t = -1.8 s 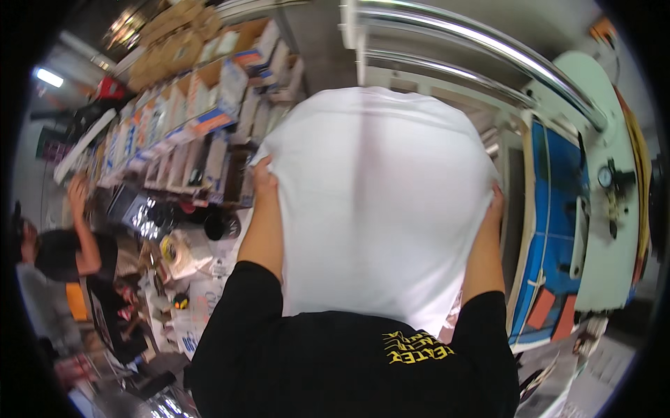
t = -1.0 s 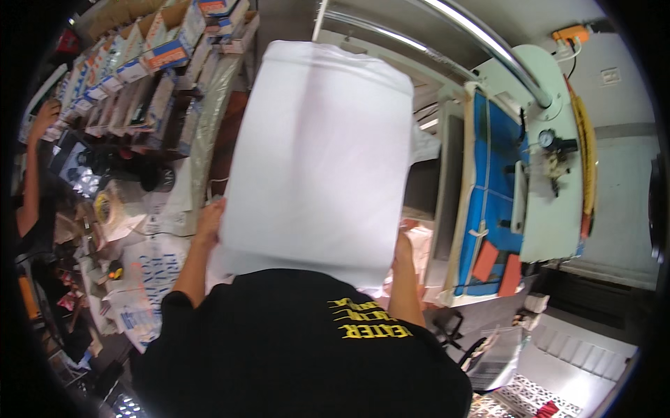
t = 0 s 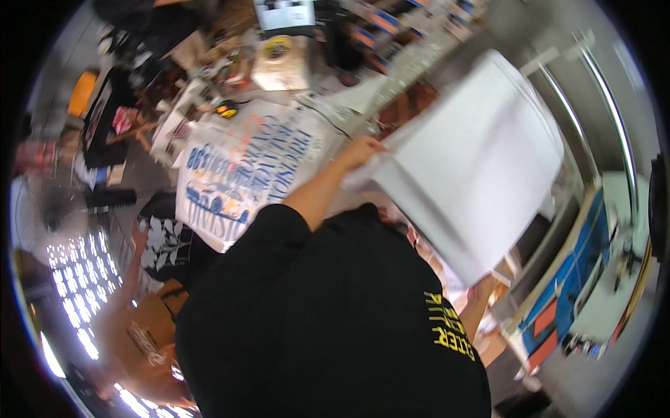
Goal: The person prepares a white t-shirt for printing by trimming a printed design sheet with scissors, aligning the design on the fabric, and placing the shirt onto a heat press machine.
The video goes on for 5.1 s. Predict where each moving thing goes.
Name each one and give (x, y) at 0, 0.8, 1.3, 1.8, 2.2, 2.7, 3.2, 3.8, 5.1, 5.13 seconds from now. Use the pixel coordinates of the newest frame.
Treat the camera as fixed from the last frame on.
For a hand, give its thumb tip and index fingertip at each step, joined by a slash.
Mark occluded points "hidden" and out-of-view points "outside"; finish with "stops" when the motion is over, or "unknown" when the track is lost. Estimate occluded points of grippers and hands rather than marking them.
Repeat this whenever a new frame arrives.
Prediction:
white t-shirt: (471, 167) (480, 179) stops
"Precision Balance Control" transfer sheet: (267, 162) (264, 164) (279, 149) (444, 169) (472, 164) (469, 168) (472, 174) (473, 171) (469, 175) (468, 176)
black-handled scissors: hidden (633, 309) (633, 312) hidden (502, 271) (442, 276) (441, 266) stops
left hand: (381, 151)/(383, 150) (223, 158)/(211, 151) (259, 139)/(270, 128) (432, 173)/(448, 160) (475, 177)/(485, 159) (449, 223)/(460, 221) (455, 237)/(466, 235) (459, 237)/(466, 238) (454, 245)/(461, 245) (455, 245)/(461, 244)
right hand: (488, 263)/(484, 257) (634, 305)/(635, 315) (631, 315)/(636, 312) unknown

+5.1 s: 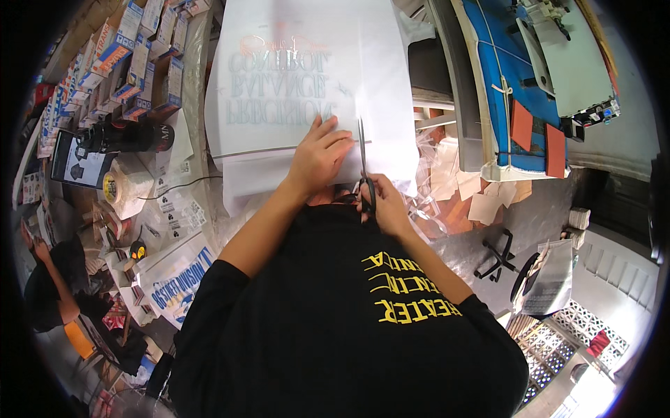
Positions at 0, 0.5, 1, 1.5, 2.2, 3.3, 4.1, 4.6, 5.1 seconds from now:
"Precision Balance Control" transfer sheet: (283, 89) (284, 86) (284, 94) (284, 100) (276, 112) (304, 87) (305, 93) (304, 98) (304, 116)
black-handled scissors: (364, 172) (362, 184) (362, 168) (364, 159) (372, 88) (372, 179) (376, 161) (381, 154) (387, 118)
left hand: (344, 150)/(350, 144) (343, 148)/(350, 143) (347, 159)/(353, 152) (347, 163)/(353, 157) (339, 172)/(317, 140) (355, 149)/(363, 143) (365, 164)/(373, 153) (366, 168)/(374, 157) (365, 185)/(372, 177)
right hand: (359, 186)/(360, 176) (354, 197)/(357, 186) (356, 175)/(357, 169) (358, 165)/(358, 159) (372, 88)/(370, 88) (366, 194)/(367, 181) (370, 168)/(371, 161) (379, 166)/(373, 157) (384, 122)/(379, 122)

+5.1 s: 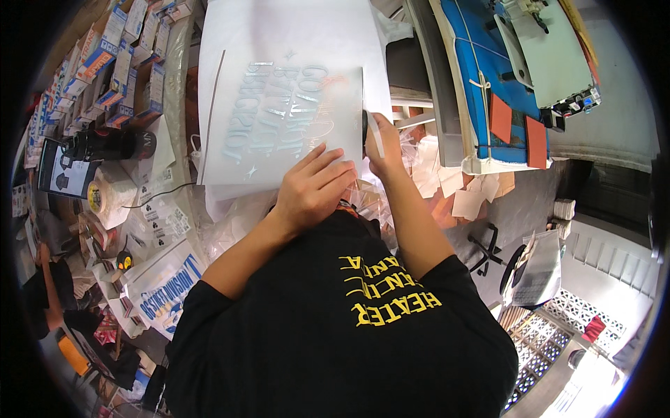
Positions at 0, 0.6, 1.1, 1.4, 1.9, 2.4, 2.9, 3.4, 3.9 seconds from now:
"Precision Balance Control" transfer sheet: (283, 117) (279, 79) (286, 88) (290, 94) (292, 97) (291, 102) (288, 115) (286, 122) (280, 68)
black-handled scissors: (364, 117) (414, 194) (384, 196) (357, 171) (356, 173) (359, 159) (362, 139) (365, 115) (358, 188)
left hand: (345, 183)/(352, 174) (277, 111)/(274, 88) (327, 157)/(338, 149) (327, 164)/(340, 156) (330, 166)/(343, 158) (337, 182)/(344, 166) (333, 194)/(342, 182) (324, 186)/(309, 150) (298, 106)/(291, 75)
right hand: (362, 121)/(357, 122) (418, 199)/(416, 196) (387, 196)/(383, 184) (352, 182)/(353, 170) (351, 185)/(352, 174) (353, 169)/(354, 161) (361, 147)/(356, 140) (366, 121)/(366, 114) (361, 200)/(354, 187)

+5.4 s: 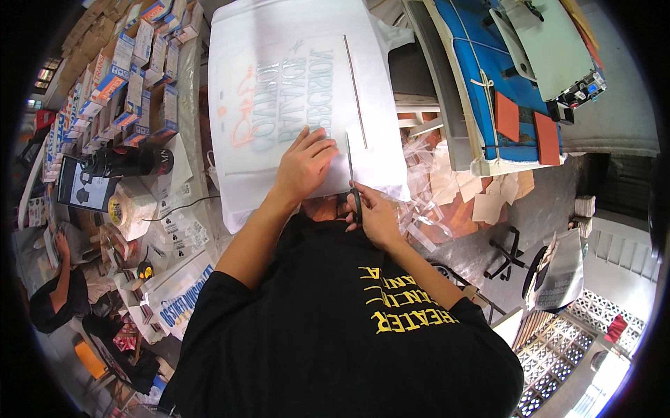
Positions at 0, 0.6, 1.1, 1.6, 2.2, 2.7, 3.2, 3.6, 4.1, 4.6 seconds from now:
"Precision Balance Control" transfer sheet: (285, 99) (289, 104) (289, 112) (291, 127) (291, 142) (324, 106) (299, 75) (288, 68) (288, 53) (289, 53)
black-handled scissors: (353, 184) (353, 183) (355, 169) (359, 147) (359, 120) (442, 162) hidden hidden hidden hidden
left hand: (328, 157)/(335, 151) (332, 161)/(340, 150) (333, 171)/(341, 161) (335, 191)/(343, 177) (329, 210)/(337, 202) (233, 71)/(237, 67) (233, 53)/(228, 47) (264, 123)/(259, 106) (258, 125)/(248, 104) (256, 125)/(246, 103)
right hand: (347, 197)/(350, 185) (348, 191)/(350, 180) (349, 176)/(351, 168) (358, 156)/(353, 147) (355, 125)/(350, 121) (444, 176)/(447, 154) unknown

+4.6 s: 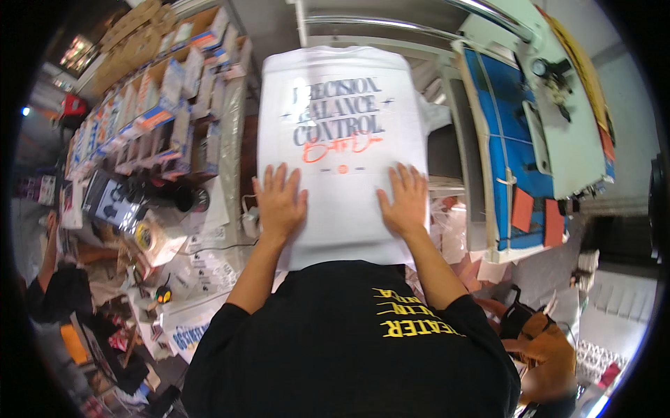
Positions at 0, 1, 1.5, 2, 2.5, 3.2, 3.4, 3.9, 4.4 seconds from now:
left hand: (302, 193)/(295, 171) (268, 166)/(264, 149) (296, 197)/(295, 178) stops
right hand: (382, 191)/(393, 170) (412, 171)/(421, 155) (385, 192)/(396, 170) stops

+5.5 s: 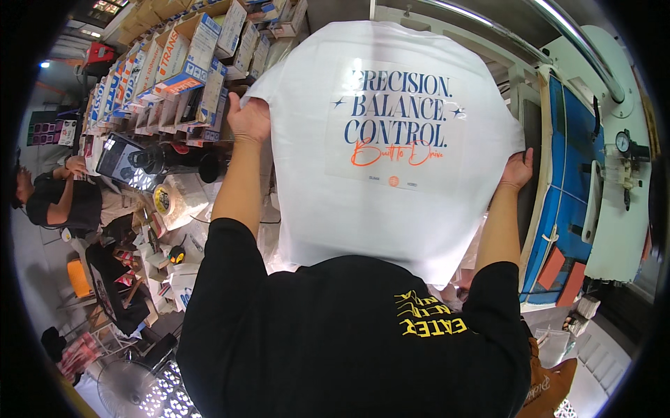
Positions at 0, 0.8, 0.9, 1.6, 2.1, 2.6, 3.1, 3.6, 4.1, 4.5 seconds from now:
left hand: (224, 96)/(259, 84) (213, 94)/(242, 85) (210, 96)/(240, 87) (330, 191)/(331, 169) (331, 190)/(330, 168) (293, 116)/(305, 118) (224, 93)/(249, 87) (261, 107)/(260, 101) (327, 192)/(327, 174) (329, 187)/(329, 171)
right hand: (529, 147)/(517, 133) (529, 147)/(523, 136) (525, 145)/(519, 131) (425, 215)/(442, 192) (426, 214)/(442, 191) (489, 147)/(467, 158) (524, 140)/(517, 129) (490, 154)/(497, 151) (525, 236)/(537, 230) (594, 266)/(597, 269)

